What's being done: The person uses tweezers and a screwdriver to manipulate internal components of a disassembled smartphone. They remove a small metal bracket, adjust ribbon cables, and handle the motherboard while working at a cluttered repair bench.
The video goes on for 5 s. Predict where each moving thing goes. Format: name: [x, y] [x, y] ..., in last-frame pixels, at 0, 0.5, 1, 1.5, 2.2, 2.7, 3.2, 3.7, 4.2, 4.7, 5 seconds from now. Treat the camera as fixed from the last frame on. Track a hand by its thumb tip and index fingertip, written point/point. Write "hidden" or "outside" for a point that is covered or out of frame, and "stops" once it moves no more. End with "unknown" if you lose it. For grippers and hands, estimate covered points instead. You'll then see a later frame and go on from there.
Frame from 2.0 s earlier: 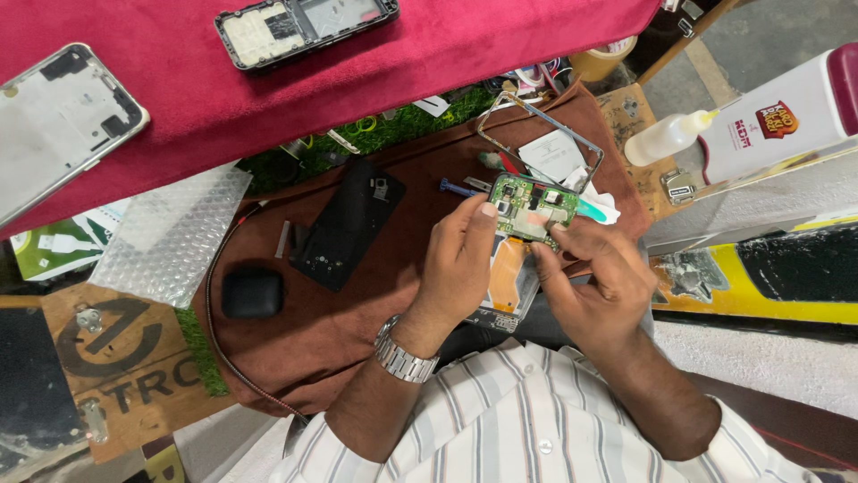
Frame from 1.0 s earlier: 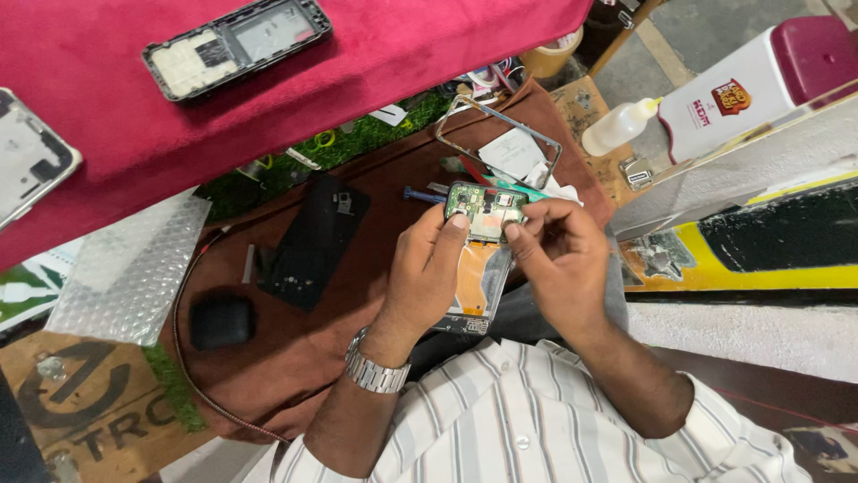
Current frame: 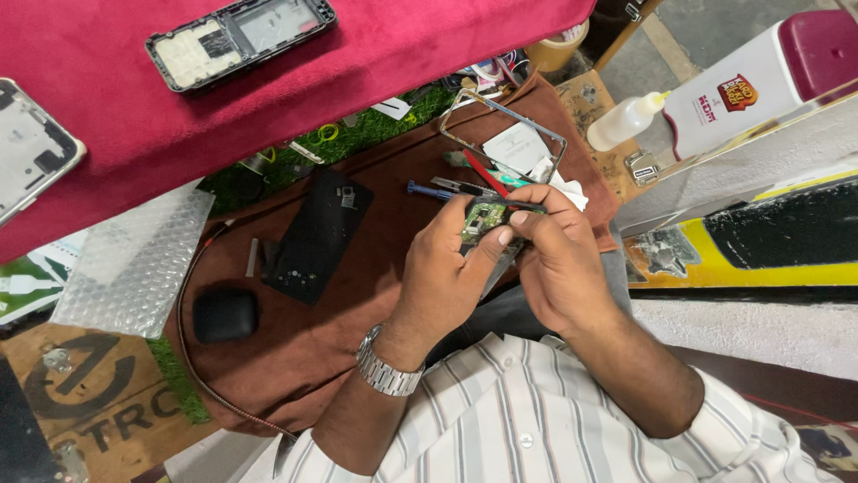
disassembled smartphone with green motherboard: [493, 239] [495, 240] [495, 236] [465, 216] [475, 204] [456, 207] [405, 203] [422, 211] [448, 227] stops
red tweezers: [484, 173] [484, 173] [484, 173] [484, 173] [484, 173] [484, 173] [484, 173] [500, 171] [550, 181] [548, 196] [551, 207]
left hand: [508, 229]/[492, 212] [508, 235]/[489, 207] [504, 227]/[486, 201] [472, 190]/[453, 193] [493, 193]/[482, 187] [443, 161]/[433, 154] [368, 173]/[362, 156] [415, 178]/[394, 162] [457, 202]/[433, 181] [471, 209]/[440, 184] [477, 213]/[445, 188]
right hand: [519, 212]/[513, 198] [525, 220]/[518, 208] [516, 217]/[513, 203] [462, 277]/[433, 239] [359, 359]/[278, 351] [483, 164]/[493, 130] [499, 242]/[507, 223] [536, 197]/[541, 185] [562, 179]/[557, 167] [560, 191]/[558, 184] [557, 199]/[561, 190]

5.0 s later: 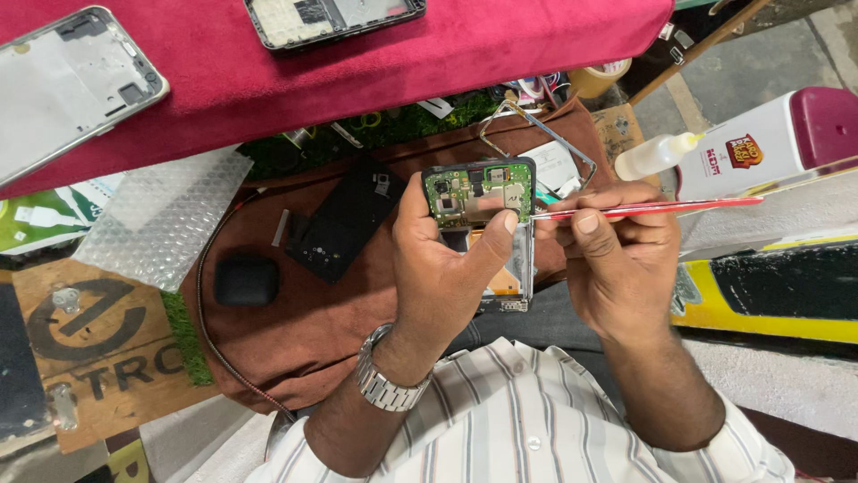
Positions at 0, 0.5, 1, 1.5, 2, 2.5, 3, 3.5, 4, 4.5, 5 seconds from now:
red tweezers: [646, 208] [675, 240] [686, 241] [691, 240] [700, 262] [702, 266] [708, 273] [704, 270] [694, 277] [700, 280] [692, 285]
left hand: [511, 218]/[483, 189] [518, 223]/[482, 195] [515, 227]/[484, 199] [521, 236]/[485, 198] [521, 237]/[481, 202] [521, 239]/[480, 201] [521, 240]/[480, 202] [521, 242]/[480, 203] [520, 245]/[476, 202] [515, 245]/[471, 204] [511, 244]/[469, 207]
right hand: [588, 217]/[592, 210] [572, 238]/[587, 232] [584, 243]/[597, 237] [584, 244]/[600, 239] [576, 254]/[593, 252] [575, 258]/[594, 254] [580, 262]/[597, 258] [584, 266]/[600, 260] [572, 272]/[588, 265] [570, 278]/[589, 261] [563, 277]/[581, 266]

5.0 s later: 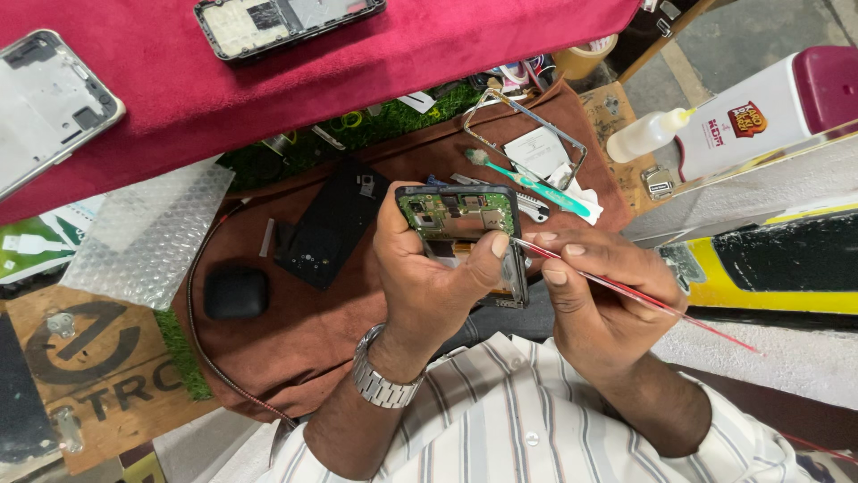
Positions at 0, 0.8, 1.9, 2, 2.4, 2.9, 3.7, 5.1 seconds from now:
disassembled smartphone with green motherboard: [464, 243] [467, 240] [455, 242] [454, 241] [455, 243] [454, 243] [466, 234] [451, 230]
red tweezers: [638, 295] [640, 292] [623, 289] [618, 288] [623, 288] [625, 280] [621, 245] [551, 294]
left hand: [500, 238]/[455, 202] [505, 234]/[456, 199] [492, 240]/[442, 208] [493, 242]/[443, 209] [492, 241]/[442, 210] [494, 241]/[440, 207] [484, 212]/[454, 187] [465, 200]/[437, 180]
right hand: [555, 267]/[573, 255] [558, 263]/[577, 247] [542, 269]/[557, 254] [539, 267]/[555, 255] [542, 268]/[559, 255] [538, 259]/[557, 247] [564, 224]/[578, 221] [502, 248]/[523, 248]

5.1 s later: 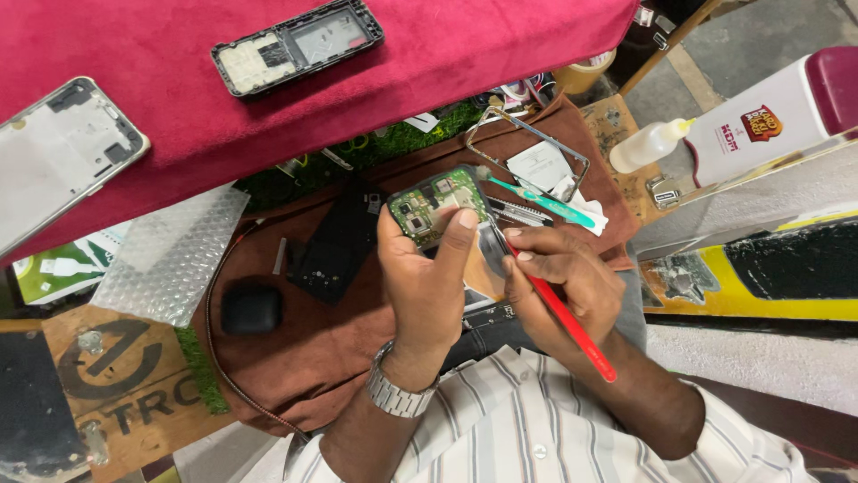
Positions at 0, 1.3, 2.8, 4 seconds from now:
disassembled smartphone with green motherboard: [456, 244] [482, 253] [474, 248] [434, 255]
red tweezers: [556, 306] [590, 310] [566, 241] [529, 245]
left hand: [468, 216]/[441, 197] [513, 237]/[481, 220] [491, 216]/[466, 202] [444, 219]/[426, 207]
right hand: [507, 261]/[527, 261] [529, 242]/[534, 236] [510, 228]/[507, 220] [487, 220]/[468, 215]

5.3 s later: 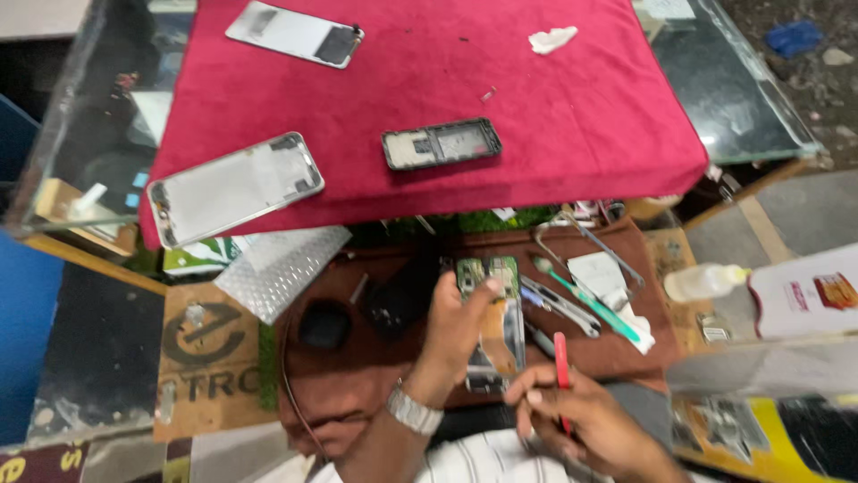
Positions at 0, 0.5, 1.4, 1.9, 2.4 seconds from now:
disassembled smartphone with green motherboard: [492, 323] [493, 315] [525, 312] [493, 316] [485, 323]
red tweezers: [563, 376] [586, 321] [574, 335] [640, 280] hidden
left hand: [496, 284]/[490, 278] [495, 272]/[489, 265] [532, 275]/[521, 262] [492, 272]/[482, 260] [490, 278]/[487, 265]
right hand: [538, 400]/[518, 404] [543, 329]/[531, 320] [542, 335]/[543, 313] [608, 275]/[640, 231] outside

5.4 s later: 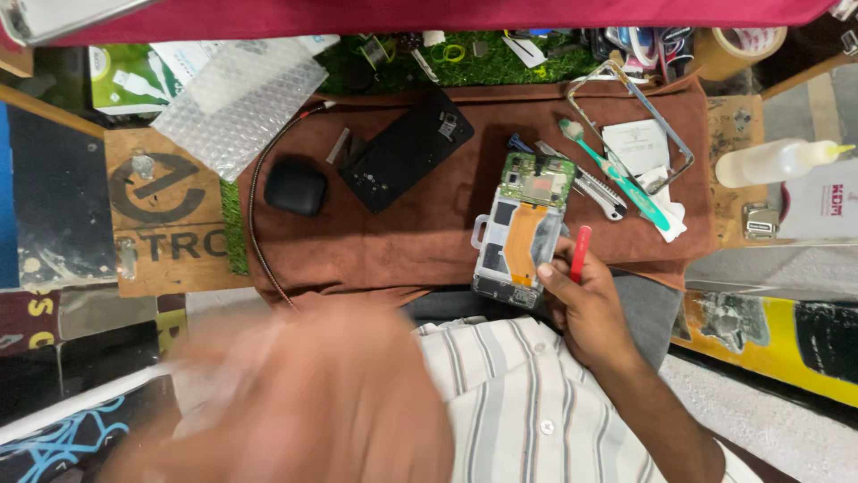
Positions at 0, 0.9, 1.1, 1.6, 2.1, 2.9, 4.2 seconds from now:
disassembled smartphone with green motherboard: [523, 229] [501, 235] [492, 228] [492, 230] [492, 230] [492, 230] [495, 251]
red tweezers: [579, 255] [550, 256] [535, 250] [571, 252] [562, 264] [629, 350] [626, 276]
small phone camera module: [448, 121] [448, 121] [445, 121] [487, 187] [528, 253] [541, 317] [575, 255]
left hand: [466, 462]/[460, 443] [445, 133]/[462, 75] [442, 132]/[455, 67] [495, 204]/[489, 152] [495, 228]/[497, 203] [470, 229]/[443, 225] [467, 250]/[504, 200]
right hand: [543, 268]/[537, 252] [523, 269]/[514, 248] [509, 258]/[501, 238] [533, 254]/[544, 220] [521, 267]/[527, 247] [549, 345]/[566, 316] [567, 270]/[582, 255]

